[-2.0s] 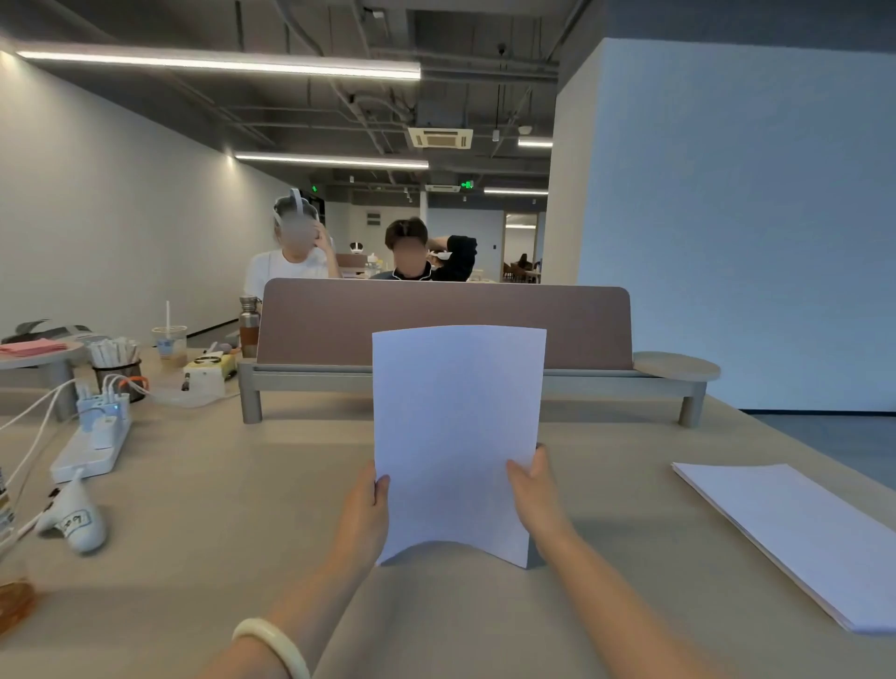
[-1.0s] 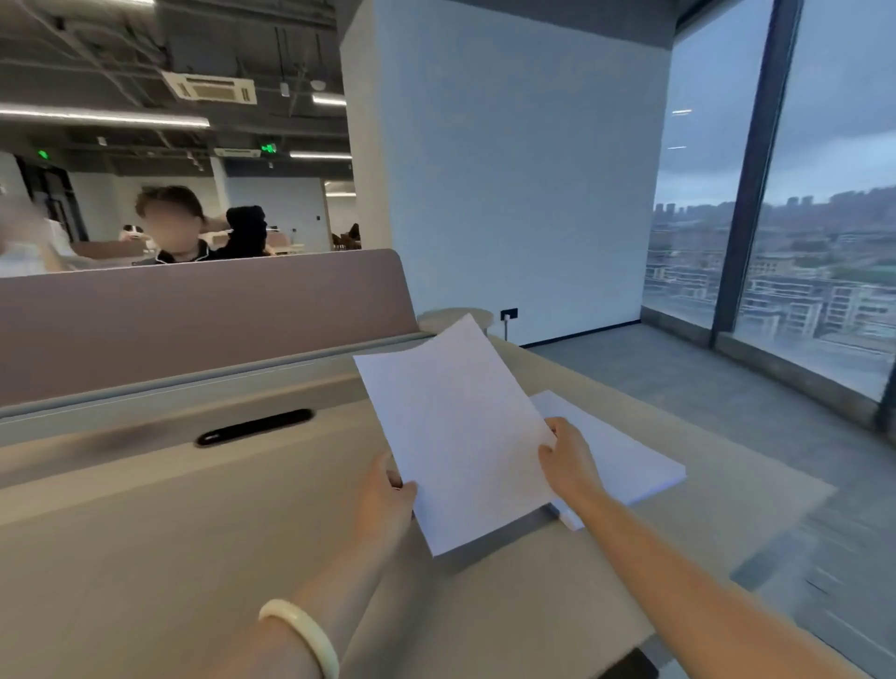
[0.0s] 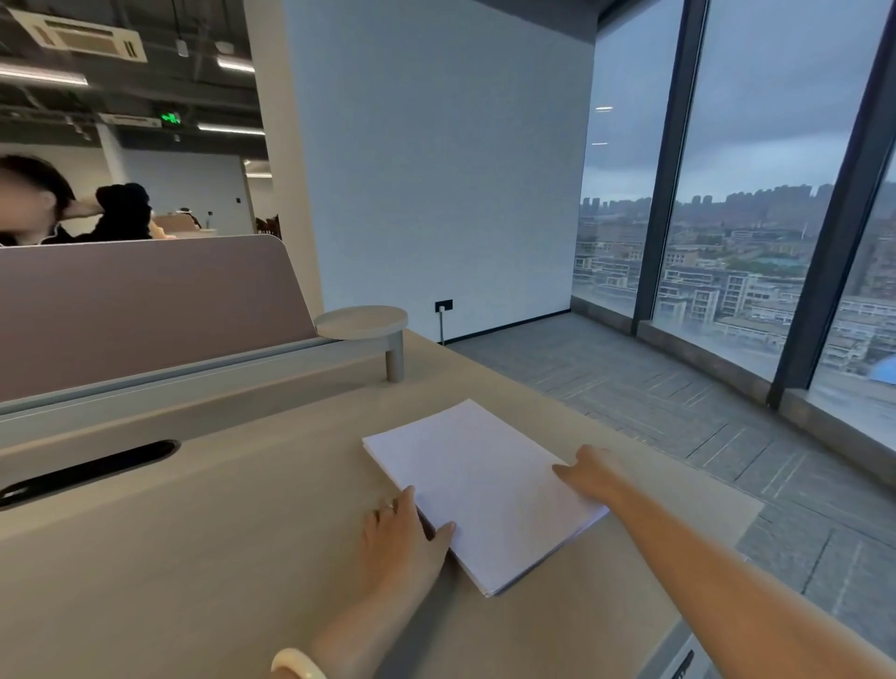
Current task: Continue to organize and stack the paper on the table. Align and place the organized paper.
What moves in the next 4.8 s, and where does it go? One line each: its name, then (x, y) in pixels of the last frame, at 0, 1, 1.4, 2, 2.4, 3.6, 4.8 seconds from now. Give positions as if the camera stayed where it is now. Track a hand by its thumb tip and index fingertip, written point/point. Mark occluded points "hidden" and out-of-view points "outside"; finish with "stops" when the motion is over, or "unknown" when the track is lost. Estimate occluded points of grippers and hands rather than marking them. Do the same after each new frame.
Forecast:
sheaf of white paper: (483, 487) (495, 491) (456, 523) (60, 650) outside outside outside
left hand: (450, 511)/(409, 477) (446, 481)/(440, 495) (387, 541)/(385, 522) outside outside unknown
right hand: (553, 462)/(579, 461) (567, 502)/(580, 492) (532, 535)/(547, 523) (210, 615)/(268, 554) outside outside outside/(3, 593)

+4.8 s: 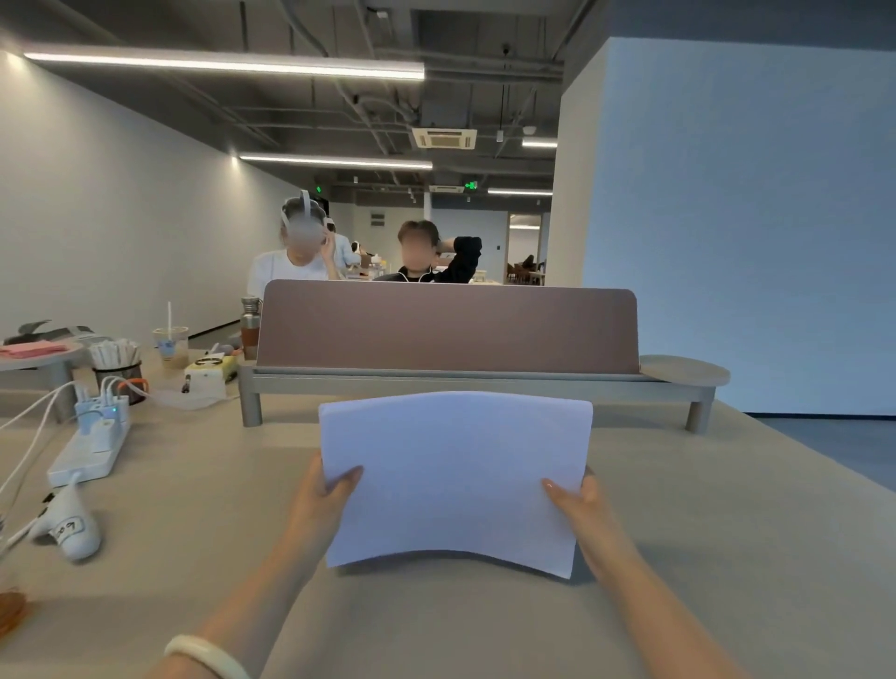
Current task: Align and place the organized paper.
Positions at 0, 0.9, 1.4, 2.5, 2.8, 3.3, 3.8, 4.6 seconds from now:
sheaf of white paper: (455, 479) (454, 467) (454, 445) (458, 431) (463, 495) (466, 491) (464, 486) (458, 465)
left hand: (366, 464)/(358, 443) (408, 459)/(409, 443) (406, 447)/(399, 420) (364, 422)/(300, 378) (387, 482)/(379, 468) (388, 475)/(376, 454) (389, 485)/(389, 460) (401, 448)/(396, 429)
right hand: (539, 485)/(539, 467) (482, 344)/(487, 323) (510, 445)/(514, 433) (525, 392)/(515, 383) (506, 435)/(501, 414) (537, 501)/(544, 486) (532, 520)/(540, 497) (484, 369)/(483, 351)

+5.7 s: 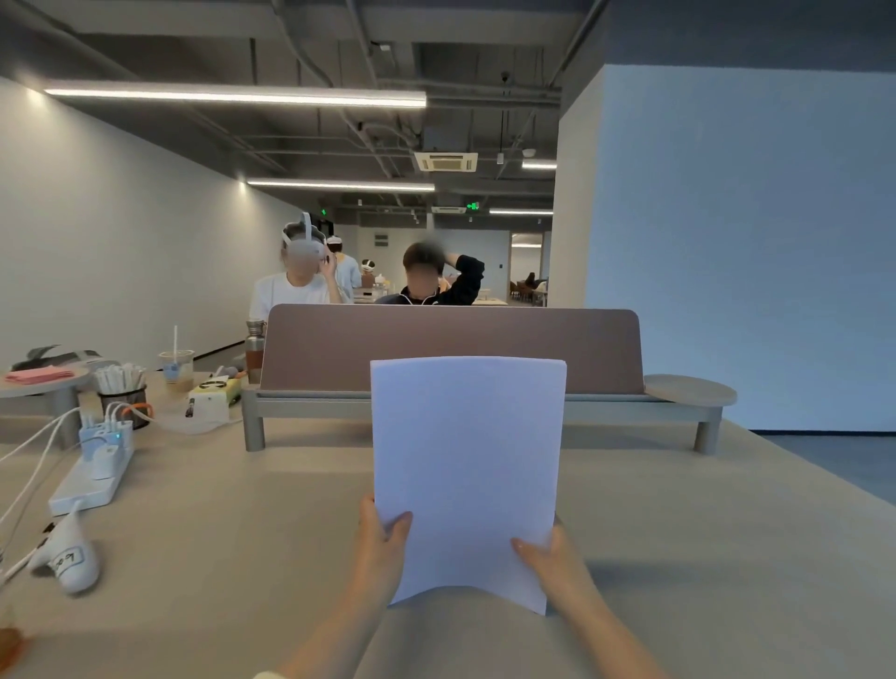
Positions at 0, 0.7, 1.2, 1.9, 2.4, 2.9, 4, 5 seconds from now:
sheaf of white paper: (468, 479) (449, 520) (455, 525) (456, 461) (443, 487) (446, 476) (441, 514) (453, 515)
left hand: (406, 508)/(395, 493) (364, 503)/(356, 475) (370, 498)/(352, 474) (366, 498)/(326, 467) (389, 474)/(385, 455) (394, 473)/(379, 454) (360, 504)/(352, 482) (374, 529)/(356, 499)
right hand: (509, 543)/(511, 512) (515, 448)/(509, 450) (537, 537)/(540, 514) (537, 417)/(536, 399) (462, 390)/(464, 366) (501, 482)/(498, 469) (495, 442)/(482, 442) (526, 549)/(528, 524)

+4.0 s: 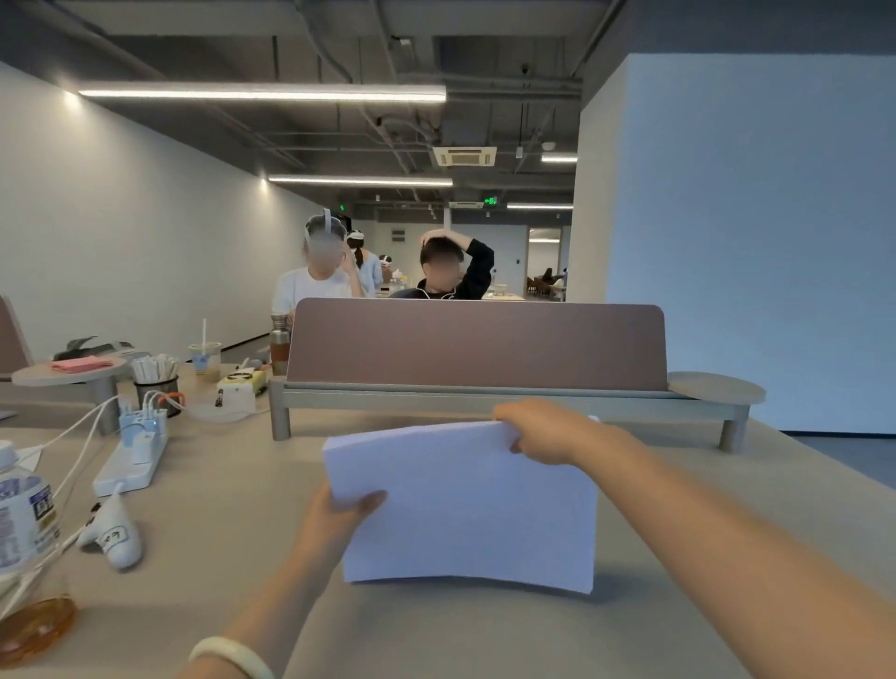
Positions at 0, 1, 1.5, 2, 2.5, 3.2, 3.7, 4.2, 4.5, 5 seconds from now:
sheaf of white paper: (468, 504) (478, 506) (474, 444) (467, 471) (470, 457) (473, 466) (476, 483) (477, 514) (474, 500) (478, 502)
left hand: (389, 492)/(380, 472) (402, 517)/(384, 489) (386, 476)/(316, 441) (412, 453)/(413, 441) (416, 453)/(402, 437) (417, 496)/(405, 474) (395, 471)/(373, 438) (393, 503)/(391, 482) (387, 496)/(385, 475) (402, 517)/(396, 486)
right hand: (521, 435)/(509, 435) (551, 541)/(552, 517) (546, 396)/(551, 383) (510, 380)/(518, 356) (525, 454)/(523, 444) (528, 512)/(530, 489) (529, 418)/(528, 414) (582, 486)/(585, 462) (562, 499)/(560, 483) (558, 532)/(554, 509)

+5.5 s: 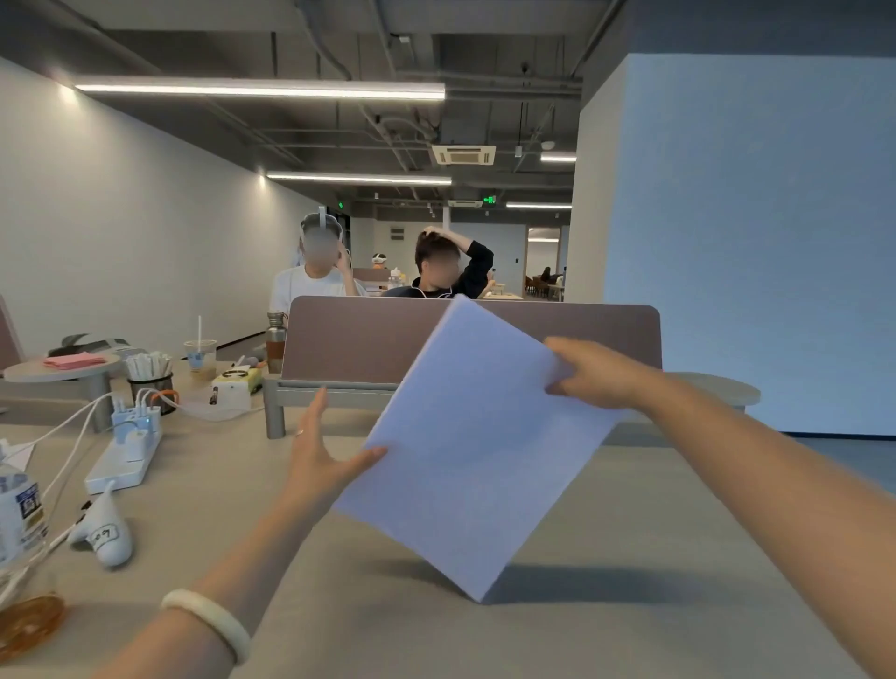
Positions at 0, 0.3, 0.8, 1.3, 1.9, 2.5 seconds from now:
sheaf of white paper: (476, 445) (457, 485) (456, 476) (461, 468) (672, 487) (887, 579)
left hand: (383, 447)/(323, 388) (399, 461)/(404, 449) (402, 473)/(386, 450) (404, 492)/(393, 477) (610, 496)/(615, 479) (823, 579)/(796, 554)
right hand: (546, 385)/(540, 370) (484, 387)/(477, 369) (512, 488)/(512, 475) (524, 509)/(526, 490) (767, 516)/(759, 494) outside

